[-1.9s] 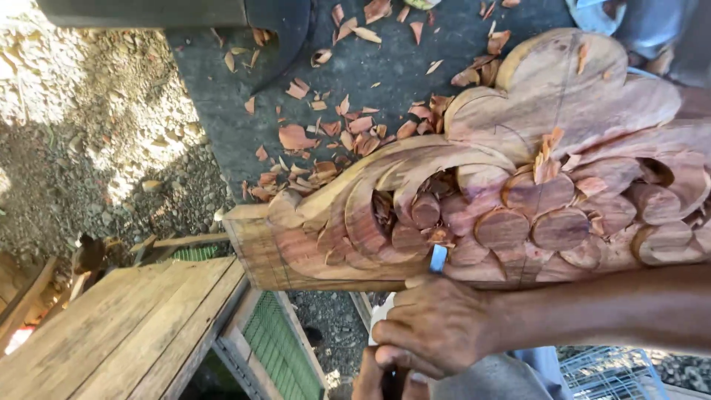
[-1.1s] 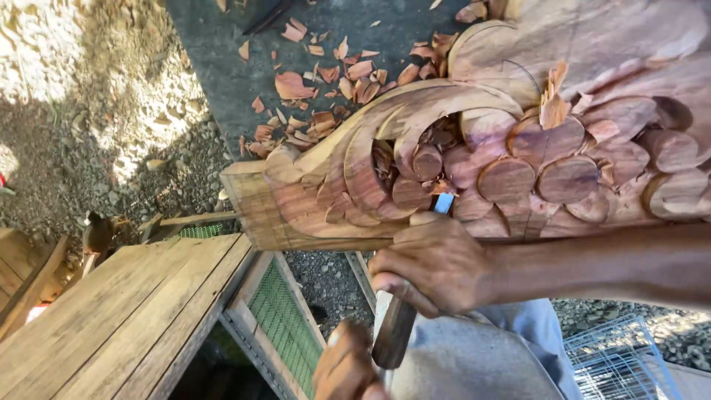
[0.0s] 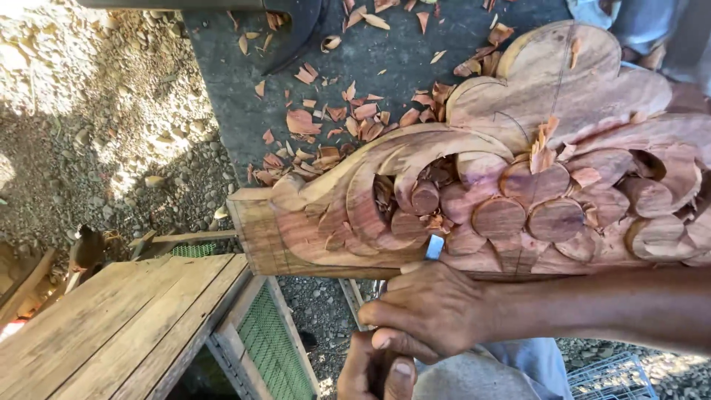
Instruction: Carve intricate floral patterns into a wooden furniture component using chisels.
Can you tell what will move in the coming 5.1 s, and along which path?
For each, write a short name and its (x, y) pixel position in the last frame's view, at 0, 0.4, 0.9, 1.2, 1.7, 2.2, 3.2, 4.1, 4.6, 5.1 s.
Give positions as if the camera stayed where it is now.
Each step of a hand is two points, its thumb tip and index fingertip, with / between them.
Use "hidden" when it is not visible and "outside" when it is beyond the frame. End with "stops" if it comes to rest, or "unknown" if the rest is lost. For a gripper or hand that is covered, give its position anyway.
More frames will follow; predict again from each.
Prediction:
steel chisel with dark wooden handle: (411, 306) (412, 299) (411, 284) (409, 292) (417, 298) (415, 334) (415, 319) (416, 318) (412, 336) (487, 386)
left hand: (399, 359)/(396, 343) (402, 348)/(397, 332) (398, 339)/(391, 324) (393, 342)/(387, 331) (404, 349)/(392, 340) (404, 381)/(405, 352) (425, 355)/(420, 336) (458, 393)/outside outside unknown
right hand: (376, 348)/(374, 323) (378, 333)/(383, 319) (370, 314)/(375, 299) (376, 320)/(380, 302) (386, 319)/(384, 302) outside/(388, 353) (377, 357)/(393, 339) (381, 347)/(388, 331) (374, 346)/(386, 327) outside/(439, 385)

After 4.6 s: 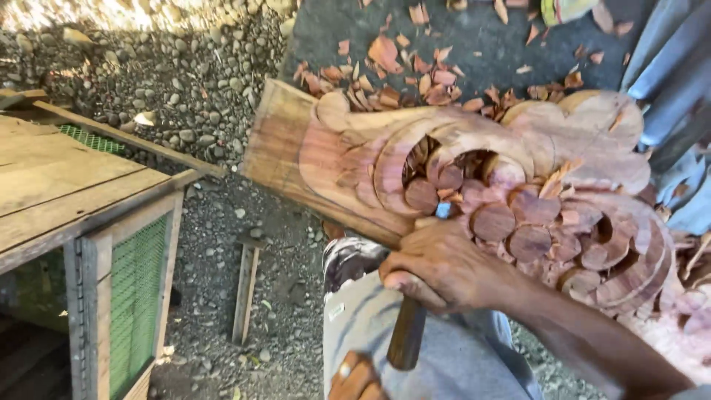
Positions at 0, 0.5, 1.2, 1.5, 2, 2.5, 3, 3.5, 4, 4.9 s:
steel chisel with dark wooden handle: (422, 287) (488, 341) (415, 291) (416, 283) (421, 292) (422, 278) (420, 279) (434, 271) (498, 319) (414, 280)
right hand: (387, 281)/(393, 273) (445, 361)/(441, 330) (380, 314)/(399, 308) (382, 311)/(404, 304) (389, 309)/(413, 301) (389, 299)/(412, 293) (386, 302)/(409, 295) (399, 300)/(429, 293) (447, 358)/(442, 320) (385, 305)/(401, 297)

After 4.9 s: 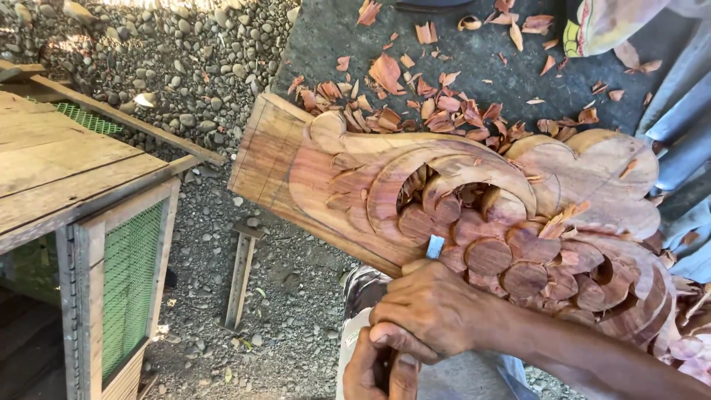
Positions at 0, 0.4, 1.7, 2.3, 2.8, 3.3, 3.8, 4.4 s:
steel chisel with dark wooden handle: (409, 308) (415, 306) (424, 308) (410, 312) (418, 308) (434, 306) (415, 348) (391, 308)
left hand: (408, 348)/(404, 337) (407, 346)/(404, 329) (426, 344)/(429, 329) (410, 352)/(408, 329) (413, 347)/(414, 321) (439, 371)/(440, 348) (393, 378)/(395, 355) (366, 344)/(375, 327)
right hand: (375, 338)/(393, 327) (383, 332)/(402, 322) (419, 363)/(411, 335) (380, 346)/(405, 332) (384, 334)/(411, 328) (401, 329)/(429, 324) (389, 386)/(387, 352) (352, 324)/(360, 314)

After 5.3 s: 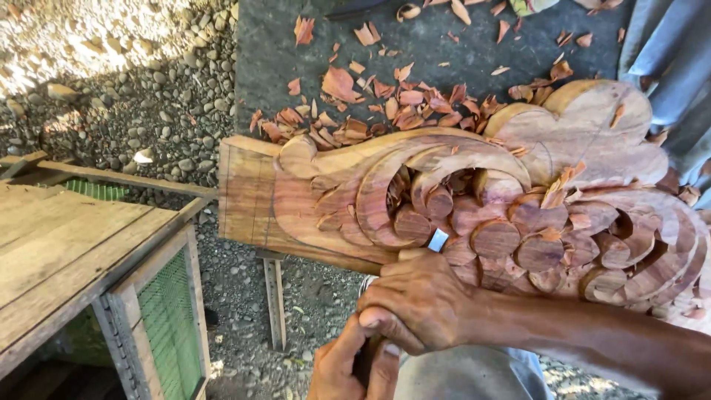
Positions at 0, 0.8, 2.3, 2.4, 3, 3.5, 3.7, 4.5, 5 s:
steel chisel with dark wooden handle: (402, 300) (402, 305) (428, 299) (435, 304) (446, 293) (442, 298) (467, 319) (419, 320) (439, 344)
left hand: (385, 344)/(387, 321) (393, 351)/(400, 337) unknown
right hand: (365, 327)/(373, 314) (371, 373)/(379, 328) (408, 348)/(430, 334) (409, 349)/(434, 336) (417, 339)/(445, 323) (418, 347)/(440, 327) (460, 384)/(448, 349) (656, 147)/(616, 121) (648, 136)/(620, 125)

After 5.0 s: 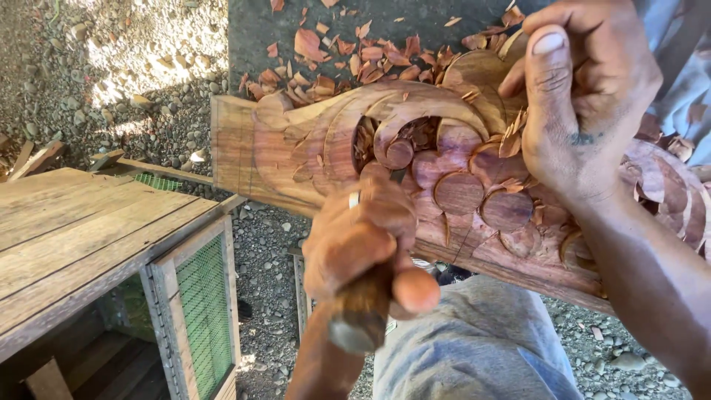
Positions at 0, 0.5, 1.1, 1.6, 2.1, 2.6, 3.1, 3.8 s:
steel chisel with dark wooden handle: (373, 264) (342, 273) (312, 266) (323, 250) (381, 67) outside stops
left hand: (430, 308)/(391, 246) (373, 322)/(354, 250) (322, 322)/(334, 255) (374, 264)/(358, 213) outside outside (405, 140)/(379, 95) (404, 139)/(376, 96)
right hand: (557, 52)/(542, 49) (535, 42)/(525, 48) (543, 36)/(531, 51) (531, 41)/(529, 55) (541, 90)/(536, 111) (579, 79)/(566, 118) outside outside

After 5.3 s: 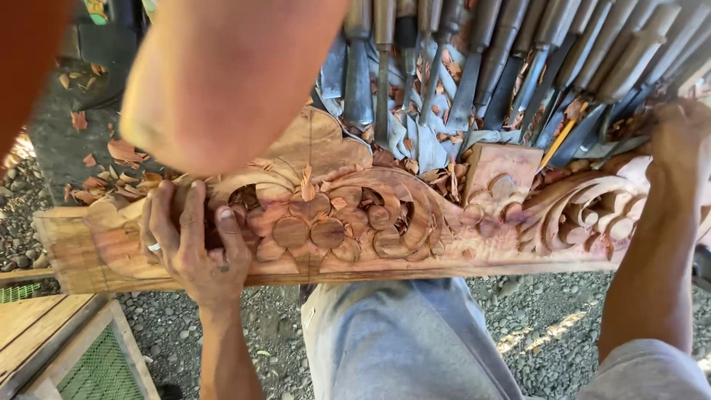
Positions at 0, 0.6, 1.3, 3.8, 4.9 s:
left hand: (223, 209)/(199, 185) (232, 227)/(214, 215) (261, 224)/(206, 202) (231, 202)/(212, 179) (271, 245)/(260, 238)
right hand: (657, 120)/(657, 117) (650, 114)/(643, 115) (651, 106)/(639, 110) unknown

